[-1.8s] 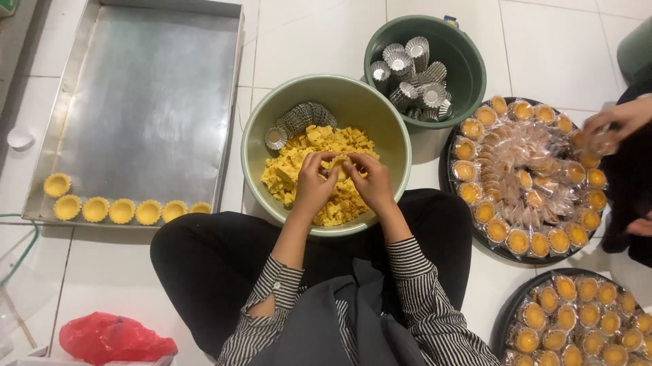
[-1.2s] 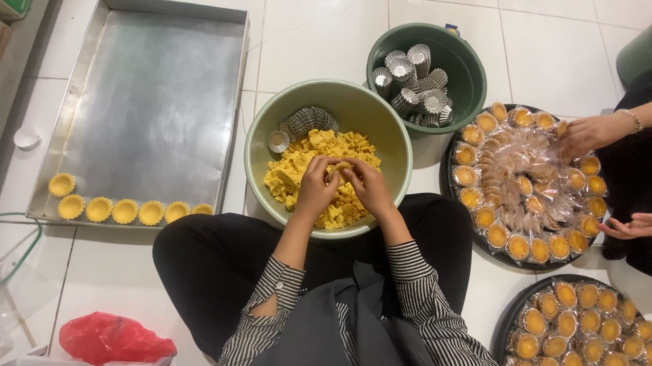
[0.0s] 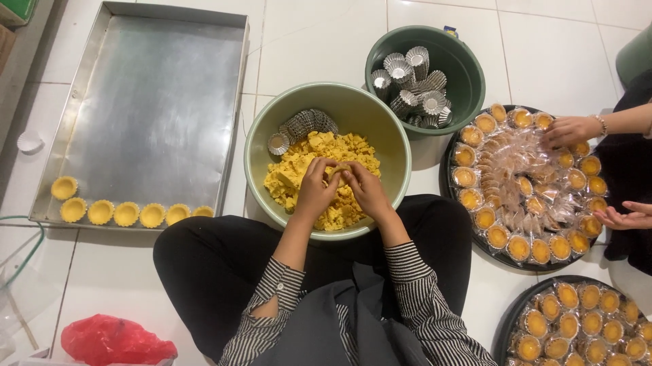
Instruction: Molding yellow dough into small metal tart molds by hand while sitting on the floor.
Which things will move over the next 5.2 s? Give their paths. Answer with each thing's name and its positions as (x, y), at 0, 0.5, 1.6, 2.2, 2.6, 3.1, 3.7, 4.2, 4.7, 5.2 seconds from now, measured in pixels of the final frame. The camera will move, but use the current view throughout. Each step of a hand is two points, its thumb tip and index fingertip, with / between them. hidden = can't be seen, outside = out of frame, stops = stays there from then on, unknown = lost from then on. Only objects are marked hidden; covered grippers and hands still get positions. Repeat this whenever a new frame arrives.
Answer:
dough-lined tart mold: (337, 172) (338, 172) (338, 172) (329, 176) (336, 197) (336, 175) (333, 177) (343, 181) (339, 175) (344, 179)
left hand: (337, 173)/(338, 165) (341, 174)/(338, 162) (342, 173)/(340, 162) (321, 162)/(338, 165) (300, 163)/(348, 182) (319, 158)/(339, 157) (314, 161)/(336, 160) (335, 157)/(351, 158) (322, 157)/(342, 156) (335, 165)/(346, 166)
right hand: (347, 172)/(340, 165) (349, 172)/(344, 164) (347, 173)/(341, 163) (336, 177)/(329, 173) (340, 198)/(317, 153) (416, 177)/(376, 121) (405, 176)/(352, 126) (359, 190)/(325, 141) (397, 198)/(370, 129) (342, 197)/(335, 143)

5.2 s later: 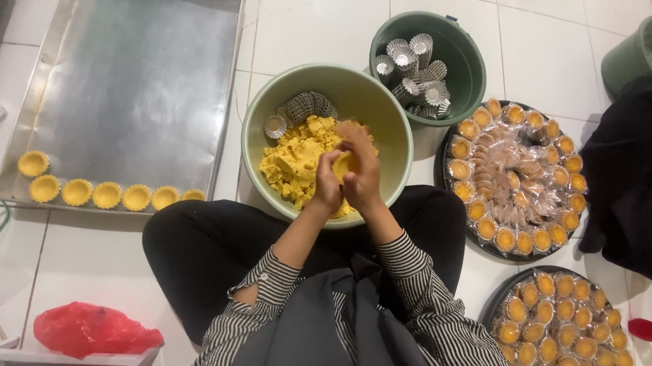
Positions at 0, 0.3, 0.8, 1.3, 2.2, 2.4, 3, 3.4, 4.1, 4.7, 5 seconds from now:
dough-lined tart mold: (344, 166) (337, 161) (333, 170) (328, 165) (344, 159) stops
left hand: (333, 151)/(345, 153) (324, 139)/(345, 136) (297, 141)/(346, 138) (278, 138)/(340, 129) (343, 158)/(347, 148) (343, 159)/(342, 148) (344, 160)/(349, 150) stops
right hand: (347, 185)/(340, 128) (420, 150)/(375, 101) (394, 139)/(344, 101) (331, 167)/(339, 148) (350, 159)/(350, 150) stops

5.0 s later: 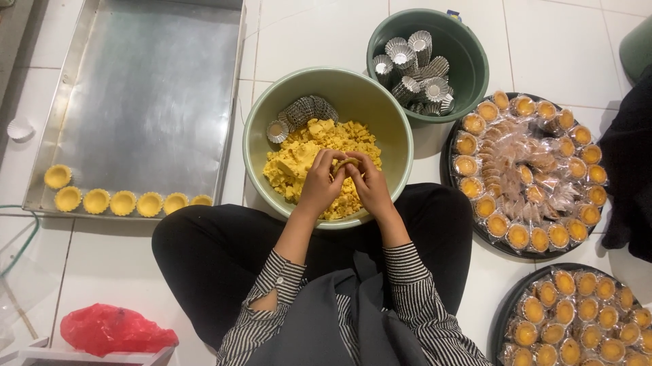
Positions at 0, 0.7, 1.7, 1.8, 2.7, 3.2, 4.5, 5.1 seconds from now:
dough-lined tart mold: (345, 165) (344, 163) (345, 163) (346, 162) (325, 172) (339, 194) (87, 168) (88, 171)
left hand: (343, 166)/(347, 157) (343, 165)/(350, 156) (344, 164)/(351, 155) (343, 165)/(348, 154) (302, 154)/(335, 161) (319, 154)/(357, 188) (102, 168)/(75, 164) (104, 166)/(40, 175)
right hand: (350, 164)/(345, 153) (351, 164)/(346, 151) (352, 165)/(347, 153) (354, 164)/(348, 153) (341, 173)/(328, 189) (333, 169)/(320, 127) (332, 195)/(337, 181) (334, 193)/(339, 178)

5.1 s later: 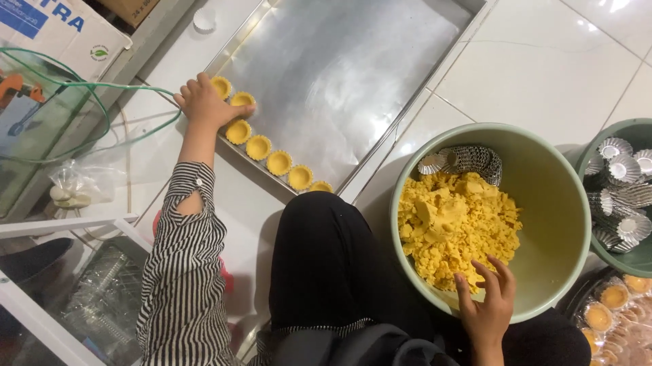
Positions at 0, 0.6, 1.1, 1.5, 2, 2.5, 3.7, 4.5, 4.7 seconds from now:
dough-lined tart mold: (242, 103) (250, 119) stops
fluted metal tart mold: (431, 164) (431, 164) (437, 171) (442, 179) (433, 197) (436, 202) (442, 213) (457, 225) (457, 225)
left hand: (256, 106)/(206, 85) (289, 111)/(246, 72) (448, 164)/(435, 147) (458, 191)/(440, 175) (439, 200)/(440, 189) (444, 203)/(443, 195) (440, 205)/(443, 198) (391, 149)/(470, 166) (392, 149)/(472, 169)
right hand: (458, 275)/(473, 264) (475, 264)/(484, 253) (415, 172)/(427, 166) (435, 198)/(450, 171) (470, 262)/(490, 239) (462, 292)/(475, 278) (441, 288)/(458, 277) (453, 291)/(460, 277) (455, 292)/(460, 282)

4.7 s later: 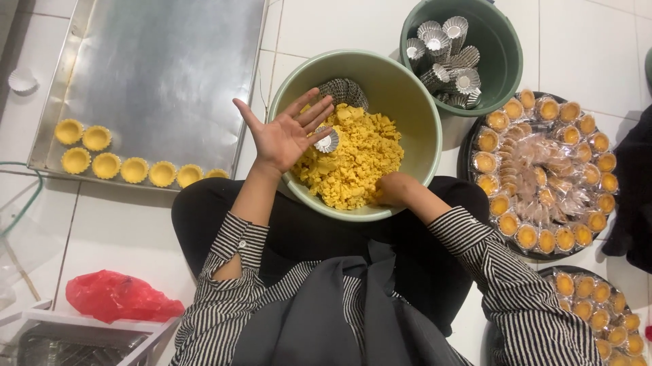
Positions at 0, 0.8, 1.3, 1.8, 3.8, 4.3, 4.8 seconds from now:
left hand: (237, 102)/(314, 88) (277, 103)/(308, 104) (280, 100)/(314, 108) (283, 101)/(316, 110) (347, 144)/(371, 136) (353, 151)/(370, 154) (355, 147)/(375, 145)
right hand: (377, 203)/(380, 193) (375, 162)/(382, 172) (391, 133)/(375, 145) (391, 132)/(388, 157) (359, 154)/(358, 125) (376, 138)/(391, 107) (359, 154)/(381, 120)

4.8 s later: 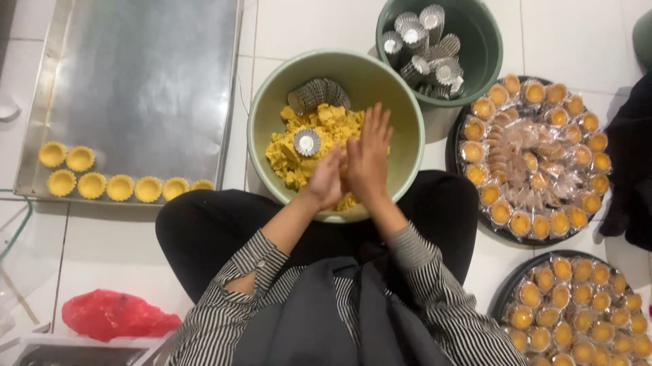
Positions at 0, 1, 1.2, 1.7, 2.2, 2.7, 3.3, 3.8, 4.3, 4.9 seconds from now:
fluted metal tart mold: (307, 142) (313, 137) (323, 143) (330, 137) (342, 145) (345, 141) (346, 143) stops
ball of yellow dough: hidden (356, 141) (341, 141) (329, 136) (343, 141) (346, 136) (347, 140) stops
left hand: (336, 144)/(358, 139) (307, 133)/(303, 129) (317, 133)/(318, 129) (327, 133)/(325, 127) (342, 145)/(339, 130) (341, 144)/(338, 130) (342, 146)/(340, 131) (341, 147)/(336, 132) (338, 146)/(334, 133) (343, 149)/(336, 135)
right hand: (337, 151)/(357, 114) (364, 142)/(356, 125) (336, 151)/(350, 126) (349, 144)/(351, 137) (346, 145)/(340, 144) (353, 144)/(346, 133) (355, 144)/(347, 137) (351, 143)/(348, 134) (348, 143)/(347, 135) (352, 146)/(347, 139)

